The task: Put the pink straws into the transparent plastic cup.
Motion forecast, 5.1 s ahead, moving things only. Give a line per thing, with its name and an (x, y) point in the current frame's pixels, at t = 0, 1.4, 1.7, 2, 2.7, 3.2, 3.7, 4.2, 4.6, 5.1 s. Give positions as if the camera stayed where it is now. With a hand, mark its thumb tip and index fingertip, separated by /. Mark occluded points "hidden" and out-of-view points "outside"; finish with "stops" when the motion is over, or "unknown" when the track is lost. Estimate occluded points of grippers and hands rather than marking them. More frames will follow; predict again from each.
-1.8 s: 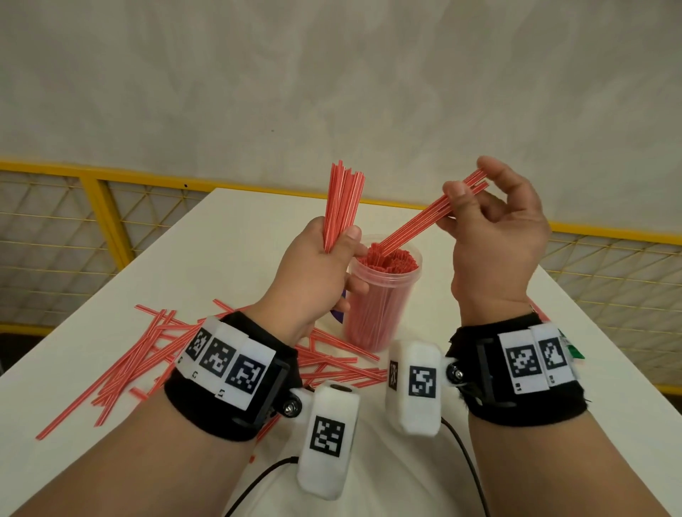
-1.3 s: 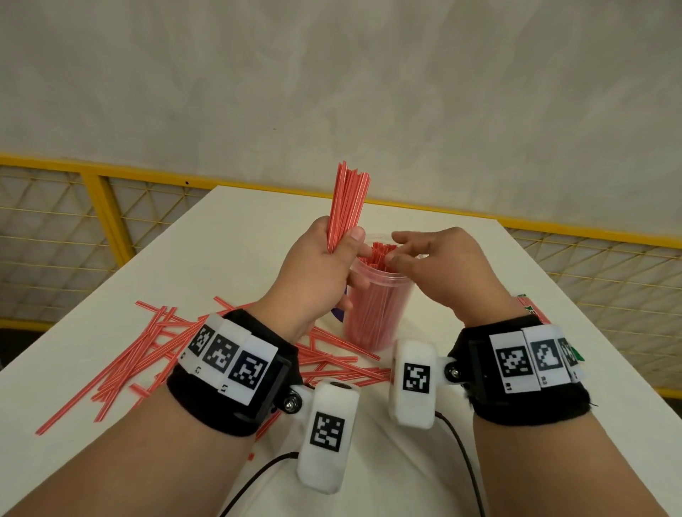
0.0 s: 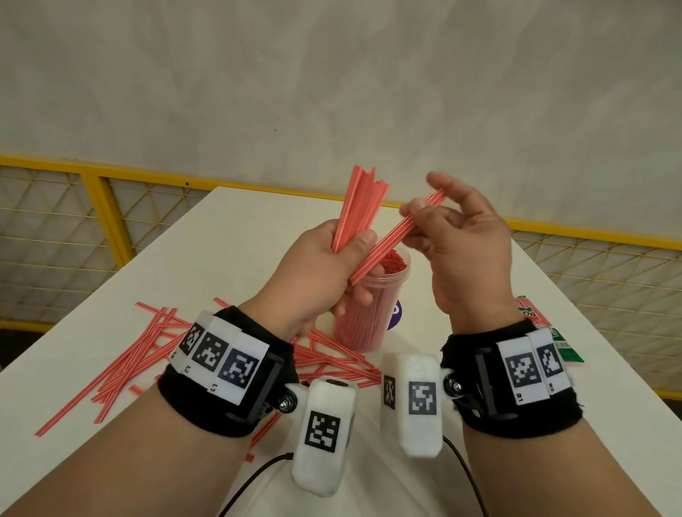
bunch of pink straws: (356, 214) (337, 210) (355, 216) (364, 220) (329, 206) (329, 207) (324, 206) (362, 216) (362, 216) (347, 209)
left hand: (370, 225)/(372, 231) (352, 223)/(358, 233) (375, 236)/(375, 243) (384, 242)/(384, 246) (351, 217)/(354, 226) (347, 219)/(353, 229) (344, 214)/(347, 231) (373, 230)/(375, 237) (375, 228)/(379, 232) (358, 218)/(367, 231)
right hand: (413, 201)/(426, 175) (375, 239)/(363, 232) (389, 207)/(402, 179) (393, 213)/(403, 184) (446, 190)/(467, 167) (382, 240)/(369, 235) (376, 255)/(351, 251) (387, 210)/(401, 188) (388, 214)/(397, 191) (409, 203)/(421, 180)

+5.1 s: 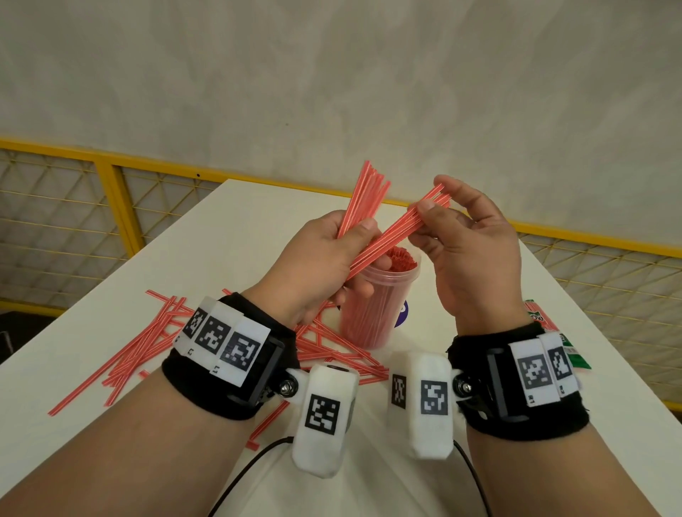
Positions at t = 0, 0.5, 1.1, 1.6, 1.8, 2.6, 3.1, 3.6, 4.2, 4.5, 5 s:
bunch of pink straws: (360, 205) (344, 204) (342, 202) (360, 208) (370, 209) (369, 207) (364, 204) (344, 201) (340, 199) (338, 199) (368, 212)
left hand: (370, 214)/(379, 228) (353, 210)/(362, 223) (350, 209)/(360, 222) (375, 225)/(375, 238) (387, 231)/(383, 242) (385, 216)/(389, 236) (385, 216)/(386, 232) (359, 208)/(368, 223) (354, 205)/(365, 220) (352, 204)/(363, 220) (390, 231)/(391, 252)
right hand: (422, 201)/(435, 179) (435, 199)/(449, 168) (387, 255)/(373, 257) (405, 220)/(400, 211) (406, 209)/(420, 184) (403, 211)/(416, 185) (407, 209)/(423, 181) (454, 195)/(482, 165) (405, 234)/(383, 226) (402, 255)/(366, 251) (406, 202)/(422, 179)

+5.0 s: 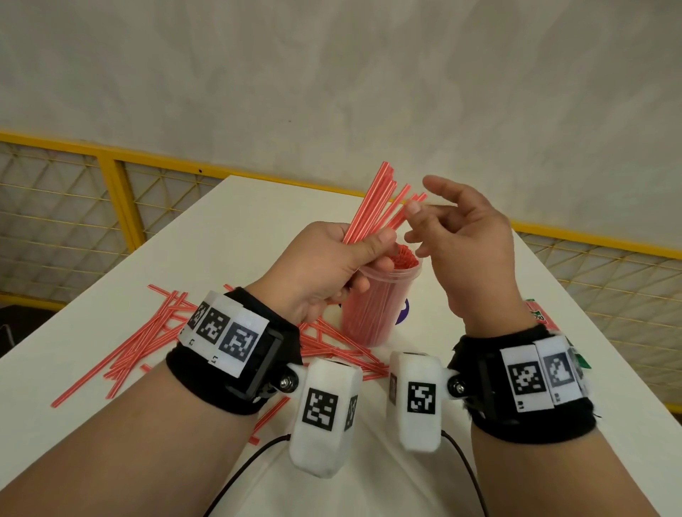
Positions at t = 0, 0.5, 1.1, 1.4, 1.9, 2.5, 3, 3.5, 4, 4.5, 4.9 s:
bunch of pink straws: (371, 209) (382, 215) (366, 206) (351, 202) (346, 198) (340, 196) (378, 208) (387, 216) (378, 209) (344, 199) (342, 197)
left hand: (392, 227)/(393, 249) (399, 232)/(403, 256) (384, 219)/(388, 241) (369, 208)/(383, 229) (360, 204)/(379, 228) (348, 199)/(364, 217) (387, 224)/(400, 247) (394, 231)/(403, 258) (387, 220)/(403, 252) (356, 198)/(376, 231) (355, 195)/(369, 229)
right hand: (409, 199)/(425, 176) (406, 208)/(414, 182) (427, 196)/(433, 177) (468, 188)/(477, 167) (389, 241)/(372, 234) (396, 251)/(372, 251) (409, 203)/(423, 174) (407, 208)/(415, 185) (433, 197)/(445, 179) (465, 194)/(485, 172) (395, 247)/(377, 242)

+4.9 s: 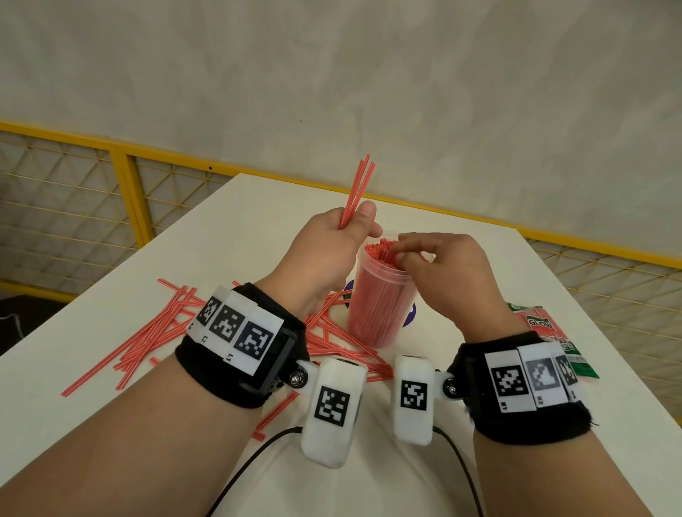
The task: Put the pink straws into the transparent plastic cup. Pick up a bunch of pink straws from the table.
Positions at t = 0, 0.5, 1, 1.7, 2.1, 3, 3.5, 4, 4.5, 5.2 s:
bunch of pink straws: (355, 197) (361, 189) (403, 206) (444, 217) (386, 255) hidden hidden hidden hidden hidden
pile of pink straws: (330, 340) (330, 340) (330, 340) (330, 340) (330, 340) (330, 340) (330, 340) (265, 358) (230, 376) (265, 420)
left hand: (368, 195)/(381, 230) (364, 190)/(383, 233) (392, 208)/(397, 265) (376, 188)/(376, 211) (406, 288)/(384, 232) (401, 290)/(404, 266) (383, 270)/(384, 227) (234, 379)/(259, 310) (155, 427)/(207, 349) (202, 372)/(219, 333)
right hand: (405, 249)/(388, 244) (409, 252)/(377, 246) (425, 205)/(439, 165) (465, 196)/(485, 178) (404, 241)/(388, 239) (438, 266)/(413, 264) (451, 249)/(423, 228) (333, 350)/(298, 313) (327, 390)/(272, 356) (358, 420)/(330, 393)

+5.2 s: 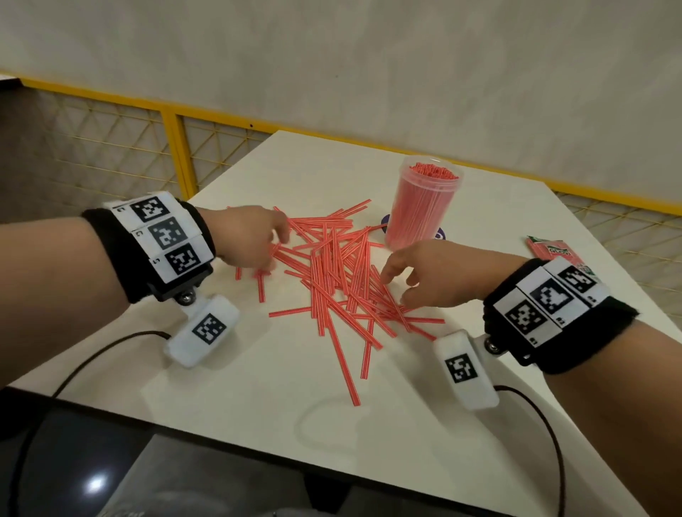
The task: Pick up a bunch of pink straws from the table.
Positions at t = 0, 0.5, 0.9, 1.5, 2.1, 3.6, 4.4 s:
pile of pink straws: (337, 277) (328, 277) (342, 282) (375, 298) (378, 300) (391, 304) (405, 312)
left hand: (275, 266)/(285, 241) (273, 297)/(277, 255) (318, 325)/(325, 272) (340, 322)/(360, 303) (382, 363)/(365, 290) (368, 310)/(389, 274) (360, 337)/(367, 329)
right hand: (401, 298)/(377, 282) (344, 331)/(359, 272) (351, 345)/(360, 269) (405, 326)/(387, 283) (411, 329)/(391, 291) (396, 334)/(395, 286) (439, 330)/(426, 306)

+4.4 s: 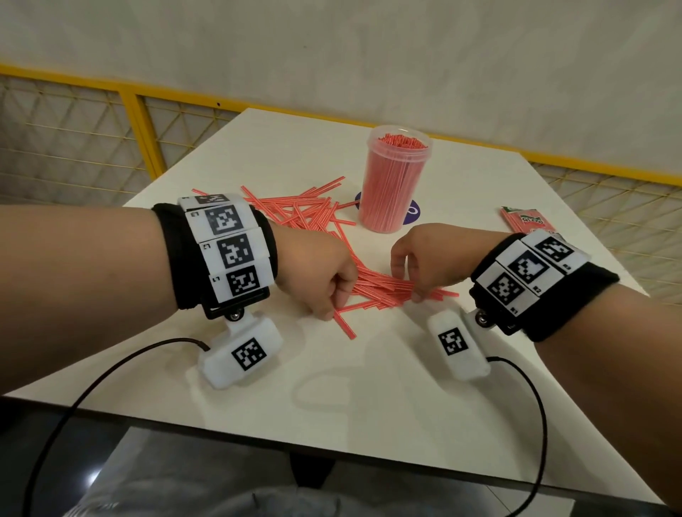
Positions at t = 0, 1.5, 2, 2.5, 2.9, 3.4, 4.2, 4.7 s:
pile of pink straws: (373, 286) (367, 285) (373, 281) (368, 280) (367, 284) (347, 282) (382, 290) (389, 293)
left hand: (332, 315)/(339, 307) (326, 280)/(350, 237) (337, 288)/(356, 256) (322, 289)/(340, 256) (339, 276)/(357, 257) (312, 266)/(326, 254) (327, 303)/(356, 266) (370, 293)/(383, 268)
right hand: (413, 304)/(399, 281) (399, 317)/(388, 252) (401, 305)/(388, 264) (413, 305)/(394, 272) (410, 301)/(389, 272) (380, 301)/(358, 283) (432, 329)/(414, 267) (400, 310)/(391, 274)

